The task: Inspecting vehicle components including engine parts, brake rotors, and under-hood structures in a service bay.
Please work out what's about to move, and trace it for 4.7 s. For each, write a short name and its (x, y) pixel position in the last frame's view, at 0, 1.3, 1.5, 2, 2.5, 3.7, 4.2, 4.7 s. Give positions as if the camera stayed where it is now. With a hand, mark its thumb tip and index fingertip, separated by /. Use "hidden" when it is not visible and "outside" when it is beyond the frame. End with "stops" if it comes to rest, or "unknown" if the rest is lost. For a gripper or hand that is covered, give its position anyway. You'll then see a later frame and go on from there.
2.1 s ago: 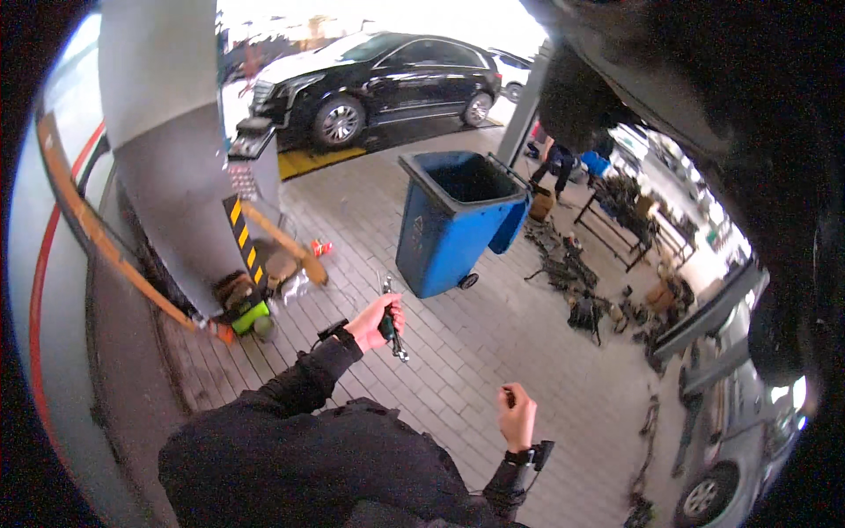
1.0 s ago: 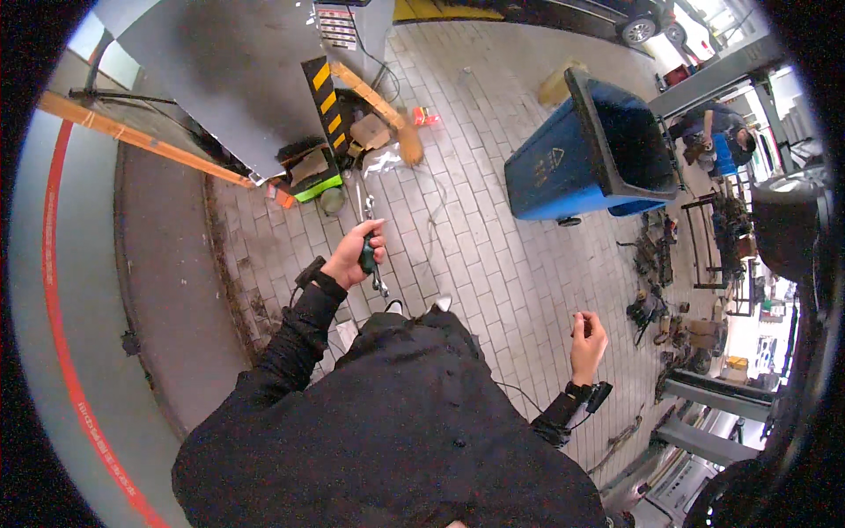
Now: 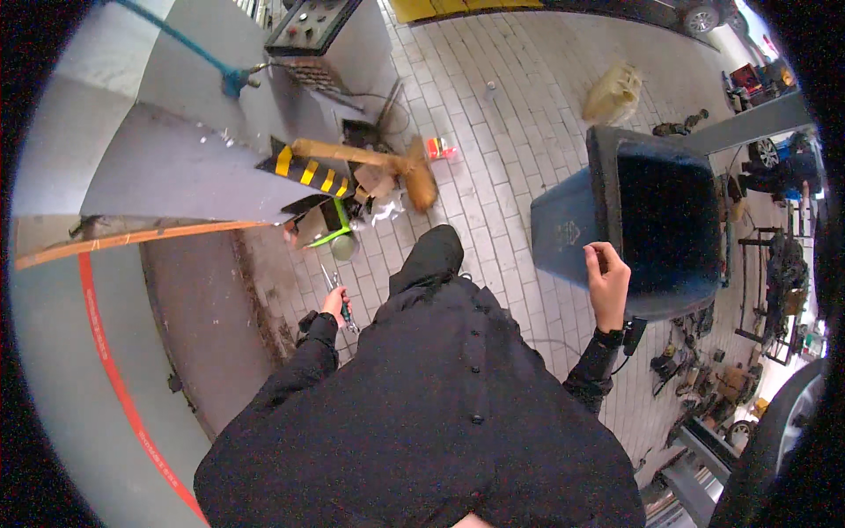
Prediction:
bunch of wrenches and green-handled screwdriver: (339, 301) (396, 126) (425, 90) (493, 12) outside outside outside outside
left hand: (343, 286)/(343, 293) (407, 133)/(406, 138) (436, 96)/(433, 102) (499, 13)/(498, 14) outside outside/(632, 2) (674, 0)/outside (669, 0)/(666, 1)
right hand: (590, 248)/(592, 249) outside outside outside (654, 45)/(655, 51) (694, 64)/(694, 68) (696, 66)/(694, 68) (729, 54)/(727, 56)

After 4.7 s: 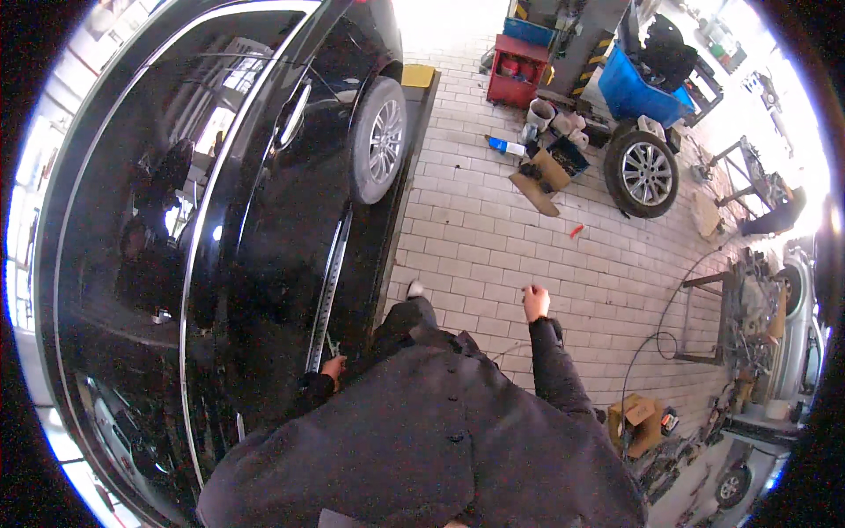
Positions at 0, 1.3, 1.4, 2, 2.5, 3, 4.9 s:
bunch of wrenches and green-handled screwdriver: (335, 359) (421, 50) (426, 34) outside (395, 21) (407, 13) outside
left hand: (345, 357)/(346, 361) (429, 47)/(427, 51) (433, 30)/(432, 34) outside (402, 22)/(400, 25) (410, 13)/(409, 16) outside
right hand: (525, 286)/(523, 291) (530, 95)/(533, 97) (523, 71)/(526, 72) (496, 7)/(499, 7) outside outside outside

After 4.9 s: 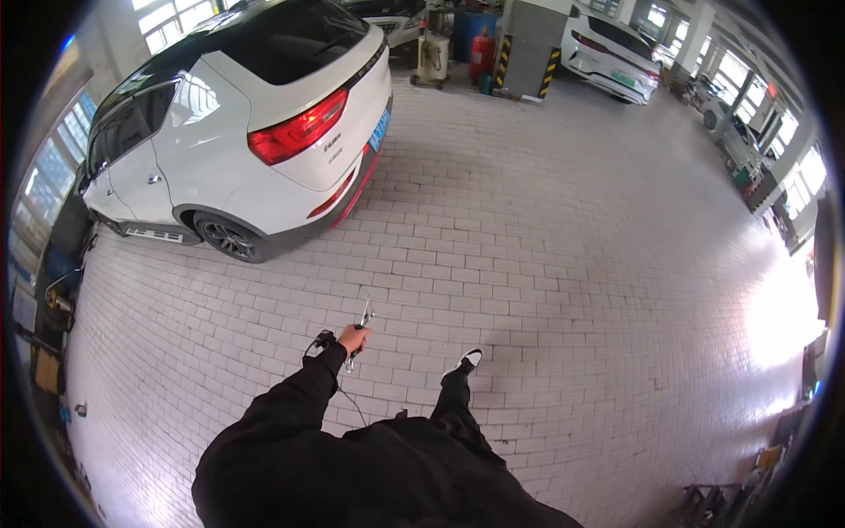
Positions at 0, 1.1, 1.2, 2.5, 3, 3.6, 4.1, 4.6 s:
bunch of wrenches and green-handled screwdriver: (358, 335) (428, 156) (430, 149) (417, 91) (409, 118) (376, 97) (334, 64) (332, 54)
left hand: (371, 331)/(365, 340) (429, 155)/(429, 160) (433, 143)/(433, 148) (420, 89)/(420, 92) (416, 115)/(414, 118) (380, 94)/(379, 97) (335, 64)/(336, 64) (333, 53)/(333, 54)
right hand: (509, 484)/(506, 493) (558, 259)/(560, 263) (558, 256)/(561, 260) (522, 121)/(526, 124) (457, 69)/(459, 71) (401, 53)/(401, 54) (402, 56)/(403, 58) (388, 39)/(388, 40)

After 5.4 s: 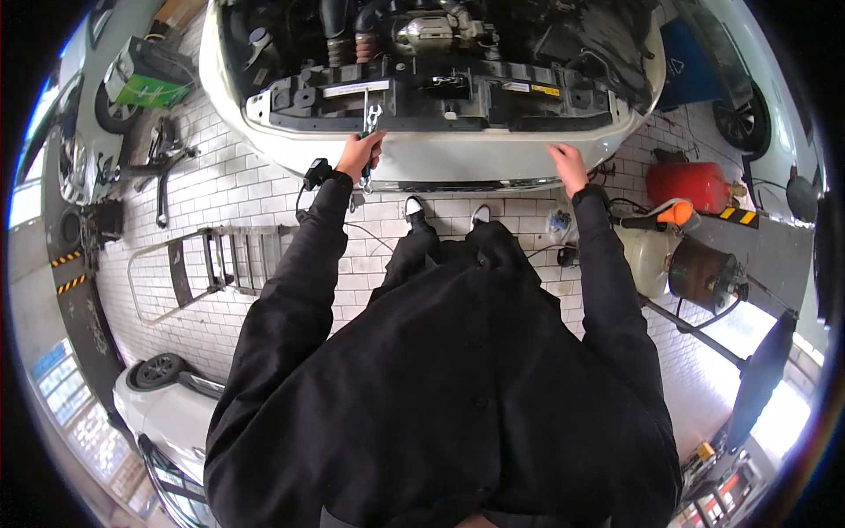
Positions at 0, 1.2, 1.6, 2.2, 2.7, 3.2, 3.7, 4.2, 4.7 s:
right hand: (548, 145)/(554, 157) (541, 123)/(556, 140) (545, 124)/(558, 140) (546, 120)/(558, 136) (541, 126)/(554, 142) (541, 123)/(550, 140) (540, 126)/(550, 143) (544, 127)/(553, 145) (548, 125)/(558, 144)

